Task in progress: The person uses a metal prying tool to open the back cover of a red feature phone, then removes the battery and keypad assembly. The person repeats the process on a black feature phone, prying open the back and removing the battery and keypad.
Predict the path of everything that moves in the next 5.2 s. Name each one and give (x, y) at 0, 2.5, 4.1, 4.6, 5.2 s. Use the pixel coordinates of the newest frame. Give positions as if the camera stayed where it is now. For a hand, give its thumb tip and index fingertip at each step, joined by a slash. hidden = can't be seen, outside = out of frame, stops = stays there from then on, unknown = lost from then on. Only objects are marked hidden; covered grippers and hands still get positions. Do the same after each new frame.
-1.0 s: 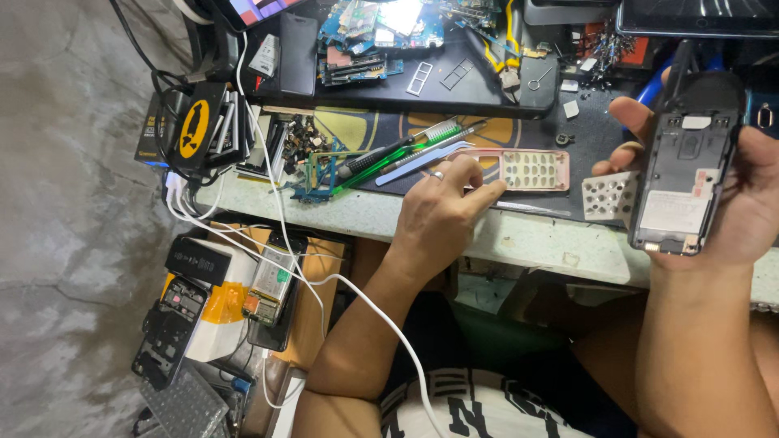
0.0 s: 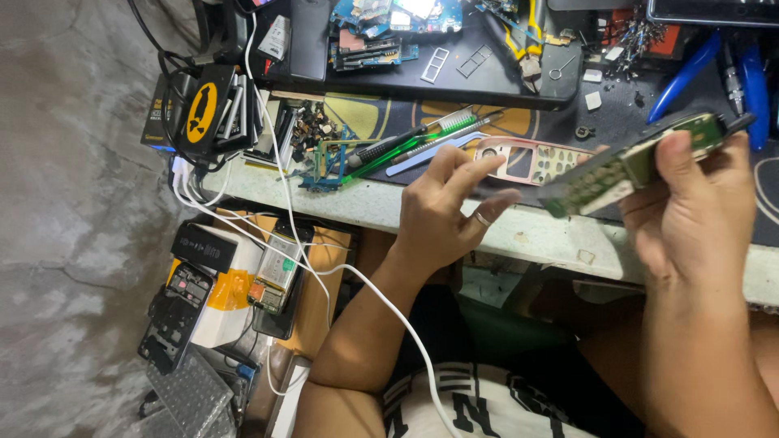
black feature phone body with green circuit board: (639, 164) (672, 153) hidden hidden hidden
blue-handled cutting pliers: (718, 71) (718, 71) (718, 71) (718, 71) (767, 101)
left hand: (511, 193)/(498, 159) (442, 143)/(436, 131) (405, 141)/(398, 133) (620, 150)/(606, 142) (713, 84)/(729, 56)
right hand: (679, 136)/(696, 134) (698, 155)/(680, 154) unknown

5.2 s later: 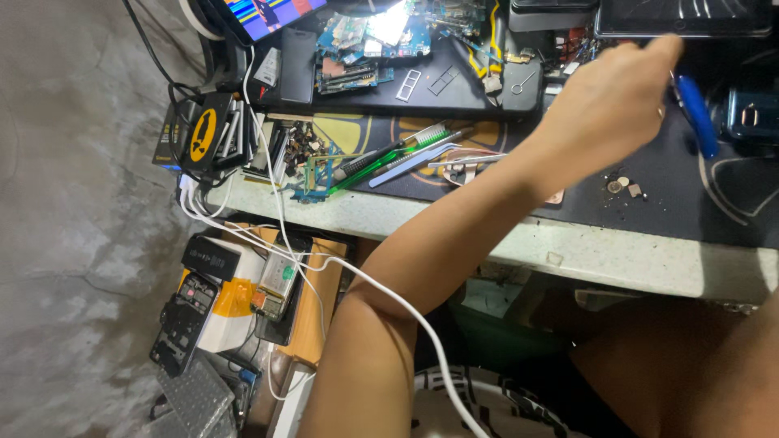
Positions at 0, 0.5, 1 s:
black feature phone body with green circuit board: hidden (719, 93) (503, 189)
blue-handled cutting pliers: (688, 103) (562, 142) (408, 218)
left hand: (650, 90)/(662, 65) (522, 169)/(537, 135) (424, 244)/(405, 214)
right hand: (769, 178)/outside (712, 175)/(748, 144) (520, 199)/(551, 152)

